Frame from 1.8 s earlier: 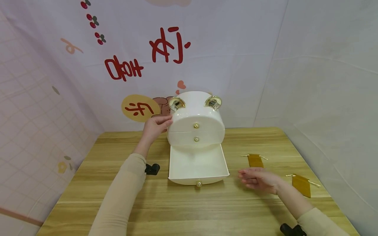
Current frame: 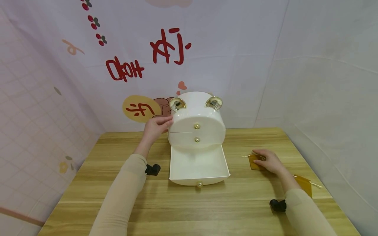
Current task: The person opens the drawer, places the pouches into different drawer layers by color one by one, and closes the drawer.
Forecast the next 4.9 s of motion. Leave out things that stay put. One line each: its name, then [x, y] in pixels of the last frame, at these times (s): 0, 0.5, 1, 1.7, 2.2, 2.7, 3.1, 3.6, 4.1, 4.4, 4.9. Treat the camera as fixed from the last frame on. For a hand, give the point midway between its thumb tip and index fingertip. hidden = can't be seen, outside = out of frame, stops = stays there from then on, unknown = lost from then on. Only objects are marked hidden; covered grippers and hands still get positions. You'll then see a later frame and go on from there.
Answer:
mustard yellow drawstring pouch: [256, 163] [256, 162] [257, 163] [249, 159] [238, 151] [215, 157] [206, 158] [198, 171] stops
right hand: [255, 156] [256, 158] [257, 158] [251, 151] [239, 143] [215, 148] [204, 150] [200, 151] [214, 151] [232, 153] [263, 156]

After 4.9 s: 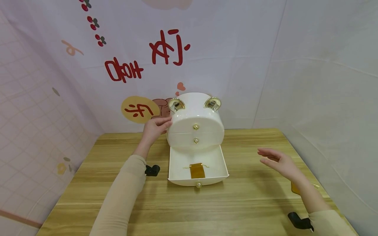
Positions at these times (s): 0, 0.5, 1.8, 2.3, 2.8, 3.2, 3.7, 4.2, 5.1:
mustard yellow drawstring pouch: [296, 188] [296, 188] [296, 188] [300, 187] [301, 187] [301, 187] [297, 187] [275, 178] [238, 161]
right hand: [261, 156] [283, 160] [301, 176] [300, 179] [300, 181] [301, 181] [300, 181] [278, 170] [240, 153]

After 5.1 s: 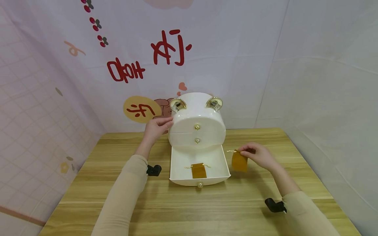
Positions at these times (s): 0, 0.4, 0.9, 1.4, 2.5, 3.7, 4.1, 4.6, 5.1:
mustard yellow drawstring pouch: [240, 161] [225, 158] [215, 160] [209, 167] stops
right hand: [241, 153] [225, 150] [214, 152] [210, 152] [215, 152] [212, 179] [208, 187] [204, 190] [202, 189]

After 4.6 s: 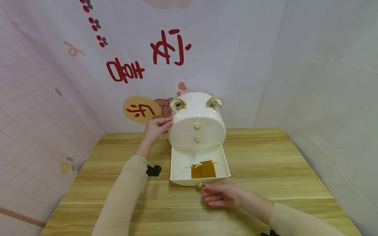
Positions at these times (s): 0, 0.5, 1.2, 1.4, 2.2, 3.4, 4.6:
white drawer with gold knob: [200, 168] [199, 168] [200, 166] [200, 164] [199, 159] [197, 151] [197, 150]
right hand: [204, 190] [201, 189] [201, 186] [201, 183] [200, 171] [197, 156] [197, 154]

